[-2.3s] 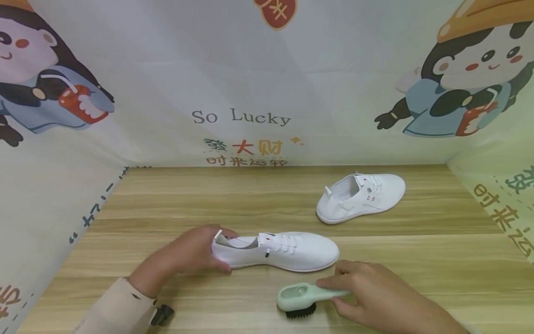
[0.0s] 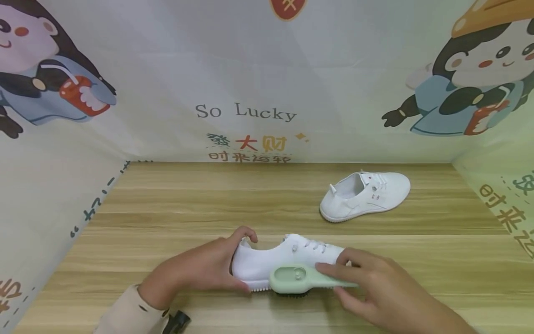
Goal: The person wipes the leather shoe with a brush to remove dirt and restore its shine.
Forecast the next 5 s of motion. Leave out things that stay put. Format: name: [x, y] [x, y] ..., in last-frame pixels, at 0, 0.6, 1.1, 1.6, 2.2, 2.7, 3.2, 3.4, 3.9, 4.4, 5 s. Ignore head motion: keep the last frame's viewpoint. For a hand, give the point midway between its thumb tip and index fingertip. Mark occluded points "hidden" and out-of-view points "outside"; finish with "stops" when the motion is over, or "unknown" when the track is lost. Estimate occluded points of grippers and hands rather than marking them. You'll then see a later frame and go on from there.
white leather shoe: [300, 259] [301, 253] stops
light green shoe brush: [310, 278] [301, 266] [287, 258] [279, 256] [303, 253] [304, 255] [288, 258] [283, 258] [281, 258] [297, 254] [315, 252]
right hand: [315, 270] [302, 260] [289, 255] [281, 253] [303, 249] [307, 251] [288, 255] [284, 256] [283, 256] [297, 252] [315, 246]

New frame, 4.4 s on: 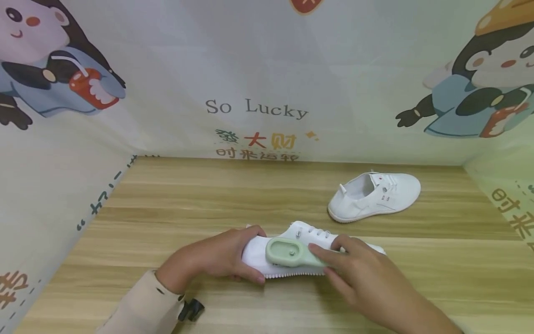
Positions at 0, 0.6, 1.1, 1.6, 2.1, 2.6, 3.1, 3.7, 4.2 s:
light green shoe brush: [306, 254] [325, 253] [323, 253] [305, 256] [295, 255] [303, 254] [320, 250] [331, 249] [311, 253]
right hand: [307, 253] [325, 247] [325, 249] [309, 253] [299, 255] [307, 251] [323, 244] [332, 243] [315, 249]

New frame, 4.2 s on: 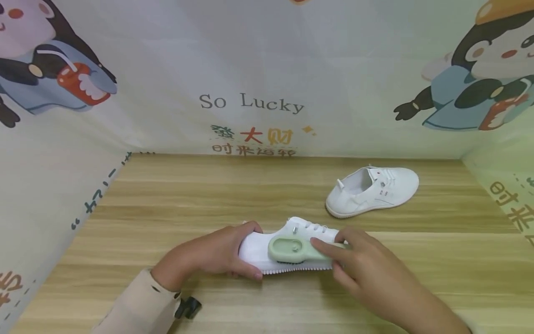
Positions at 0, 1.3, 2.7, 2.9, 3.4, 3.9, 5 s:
light green shoe brush: [309, 250] [300, 251] [320, 247] [321, 247] [312, 248] [303, 249] [290, 250]
right hand: [312, 246] [303, 249] [322, 242] [322, 241] [314, 245] [306, 248] [294, 251]

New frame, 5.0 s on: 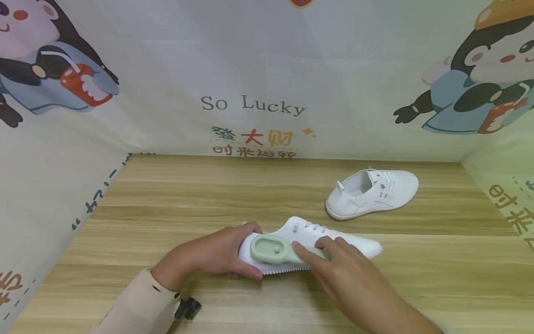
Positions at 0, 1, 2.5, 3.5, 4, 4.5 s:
light green shoe brush: [290, 251] [304, 250] [320, 248] [294, 252] [287, 254] [294, 254]
right hand: [294, 252] [307, 248] [323, 244] [298, 252] stops

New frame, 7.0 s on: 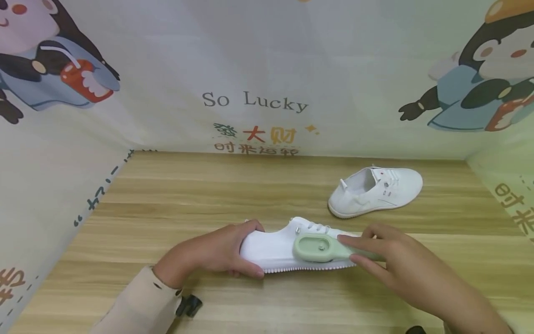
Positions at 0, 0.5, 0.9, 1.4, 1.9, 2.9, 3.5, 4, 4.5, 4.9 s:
light green shoe brush: [335, 249] [318, 249] [319, 249] [324, 250] [333, 251] [368, 249] [353, 252] [332, 254] [317, 252] [308, 251]
right hand: [333, 243] [317, 246] [318, 246] [323, 246] [332, 246] [367, 245] [351, 249] [329, 250] [312, 247] [304, 246]

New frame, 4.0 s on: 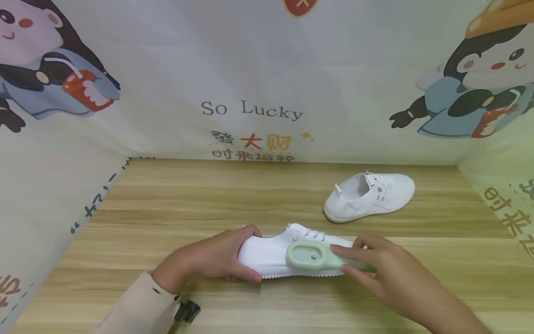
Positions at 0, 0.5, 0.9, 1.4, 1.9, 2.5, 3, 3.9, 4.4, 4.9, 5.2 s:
white leather shoe: [306, 252] [306, 251] [306, 249] [306, 247] [307, 246] [306, 249] [305, 250] [296, 243] [294, 235] [295, 245] [298, 257]
light green shoe brush: [328, 257] [313, 255] [305, 254] [296, 254] [290, 253] [310, 253] [330, 253] [342, 243] [353, 238] [363, 237] [362, 248]
left hand: [255, 255] [255, 255] [254, 255] [255, 256] [255, 255] [255, 254] [255, 254] [250, 245] [246, 236] [246, 242] [245, 245]
right hand: [325, 253] [308, 250] [300, 249] [291, 249] [286, 249] [307, 249] [327, 251] [338, 240] [348, 234] [357, 238] [358, 249]

